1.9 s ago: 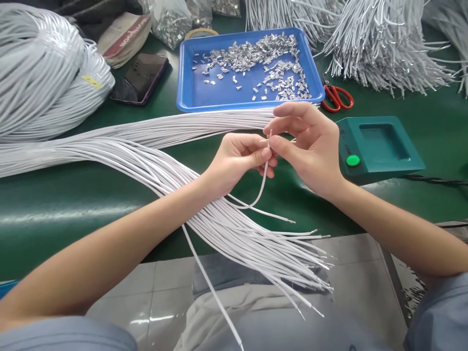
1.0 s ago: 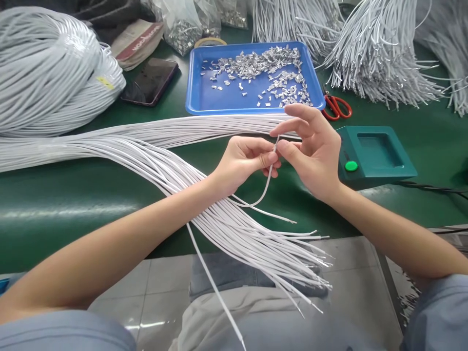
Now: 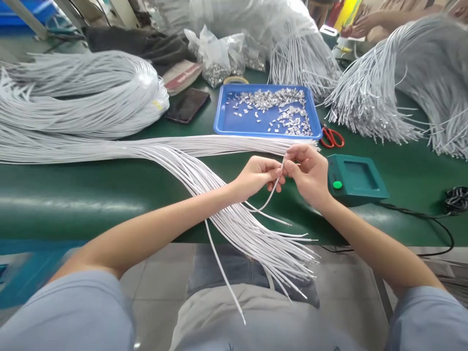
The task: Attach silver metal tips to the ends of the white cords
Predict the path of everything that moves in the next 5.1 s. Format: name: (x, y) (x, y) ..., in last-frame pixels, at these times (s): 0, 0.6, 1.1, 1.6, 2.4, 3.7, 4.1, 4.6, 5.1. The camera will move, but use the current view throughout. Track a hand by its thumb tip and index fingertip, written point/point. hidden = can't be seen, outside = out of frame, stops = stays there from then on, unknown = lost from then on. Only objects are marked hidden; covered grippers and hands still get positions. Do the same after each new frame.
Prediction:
white cord: (273, 192) (264, 189) (262, 191) (264, 193) (275, 194) (284, 211) (285, 223) stops
left hand: (293, 168)/(282, 179) (283, 165)/(277, 170) (281, 167)/(278, 173) (276, 166)/(282, 158) (288, 173)/(287, 164) (290, 211)/(293, 209) (229, 158)/(227, 162) (232, 157)/(232, 155) (228, 156)/(228, 155)
right hand: (283, 161)/(287, 152) (279, 161)/(276, 145) (279, 158)/(276, 167) (297, 155)/(293, 151) (306, 170)/(306, 170) (295, 171)/(279, 174) (265, 207)/(251, 217) (266, 204)/(251, 212) (266, 203)/(252, 212)

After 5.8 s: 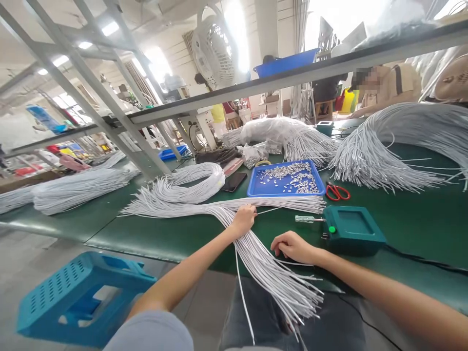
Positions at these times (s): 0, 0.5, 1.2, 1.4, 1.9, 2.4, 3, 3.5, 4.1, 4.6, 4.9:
white cord: (257, 213) (265, 205) (314, 293) (285, 232) (288, 237) stops
left hand: (259, 213)/(257, 214) (269, 206)/(257, 212) (318, 291)/(320, 300) (287, 207)/(289, 214) (294, 220)/(295, 220) (294, 221)/(295, 220) (297, 223)/(297, 222) (298, 224)/(298, 224) (298, 224)/(298, 224) (295, 218)/(295, 220) (296, 221)/(296, 223)
right hand: (282, 246)/(273, 255) (281, 244)/(271, 250) (285, 239)/(277, 245) (294, 218)/(286, 216) (289, 215)/(290, 203) (289, 214)/(290, 207) (293, 211)/(295, 205) (295, 213)/(296, 207) (292, 212)/(296, 202) (297, 213)/(297, 206) (294, 213)/(294, 203)

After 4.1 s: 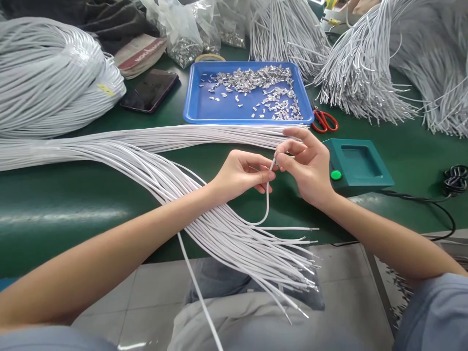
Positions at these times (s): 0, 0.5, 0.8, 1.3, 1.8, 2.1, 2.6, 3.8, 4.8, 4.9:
left hand: (289, 179)/(280, 175) (281, 166)/(275, 168) (285, 172)/(277, 173) (287, 175)/(278, 176) (285, 174)/(279, 174) (278, 158)/(273, 161) (282, 168)/(276, 172) (280, 165)/(272, 165) (289, 176)/(275, 171) (289, 177)/(276, 171)
right hand: (275, 155)/(281, 135) (281, 157)/(283, 143) (277, 157)/(278, 137) (278, 159)/(277, 139) (275, 159)/(281, 143) (280, 156)/(283, 145) (271, 162)/(267, 144) (288, 160)/(277, 154) (274, 161)/(279, 147) (275, 161)/(281, 148)

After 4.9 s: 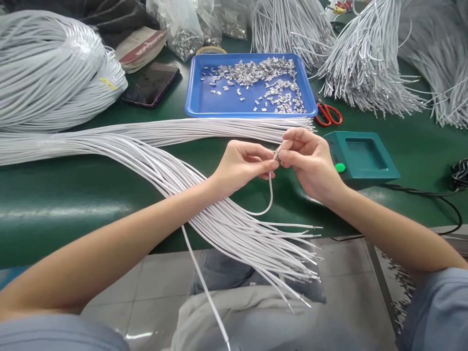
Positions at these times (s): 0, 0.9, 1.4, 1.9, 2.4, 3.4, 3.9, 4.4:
white cord: (271, 194) (272, 194) (273, 195) (265, 187) (270, 196) (271, 192) stops
teal machine with green button: (361, 159) (361, 159) (361, 159) (361, 159) (361, 159) (347, 169) (348, 166) (349, 165)
left hand: (291, 169)/(279, 164) (287, 158)/(281, 164) (293, 163)/(278, 165) (270, 158)/(274, 163) (287, 160)/(278, 166) (288, 157)/(287, 137) (284, 164)/(282, 152) (281, 161)/(279, 150)
right hand: (277, 154)/(283, 140) (287, 149)/(277, 134) (277, 148)/(274, 141) (277, 161)/(284, 153) (281, 150)/(266, 142) (300, 153)/(297, 138) (297, 161)/(299, 158) (299, 159)/(303, 159)

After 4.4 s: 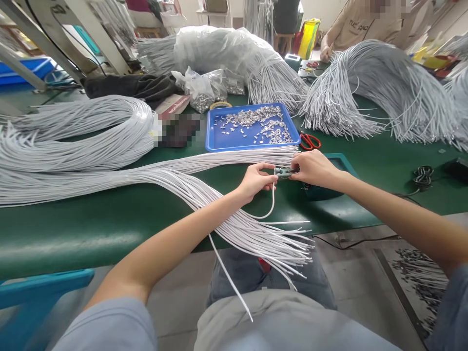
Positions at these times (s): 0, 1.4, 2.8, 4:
left hand: (278, 177)/(276, 169) (281, 179)/(279, 164) (268, 231)/(275, 224) (210, 167)/(218, 167)
right hand: (292, 174)/(295, 174) (303, 151)/(295, 151) (311, 147)/(300, 151) (310, 156)/(305, 158)

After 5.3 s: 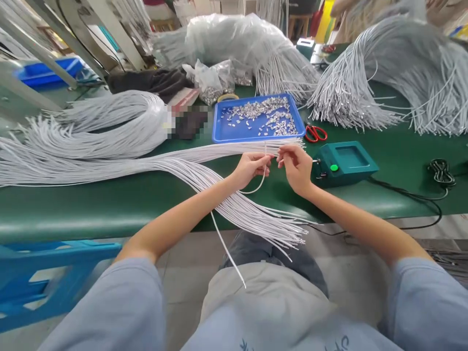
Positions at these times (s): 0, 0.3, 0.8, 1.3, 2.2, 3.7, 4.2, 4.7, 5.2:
left hand: (275, 156)/(274, 157) (275, 161)/(273, 166) (280, 169)/(277, 170) (281, 169)/(277, 170) (280, 172)/(278, 169) (284, 171)/(279, 170) (284, 169)/(279, 168) (283, 166)/(279, 173) (283, 170)/(275, 172)
right hand: (284, 155)/(278, 152) (276, 157)/(276, 145) (272, 162)/(270, 155) (276, 159)/(273, 151) (276, 161)/(279, 146) (276, 156)/(280, 145) (281, 154)/(279, 148) (274, 159)/(275, 146) (280, 156)/(279, 146)

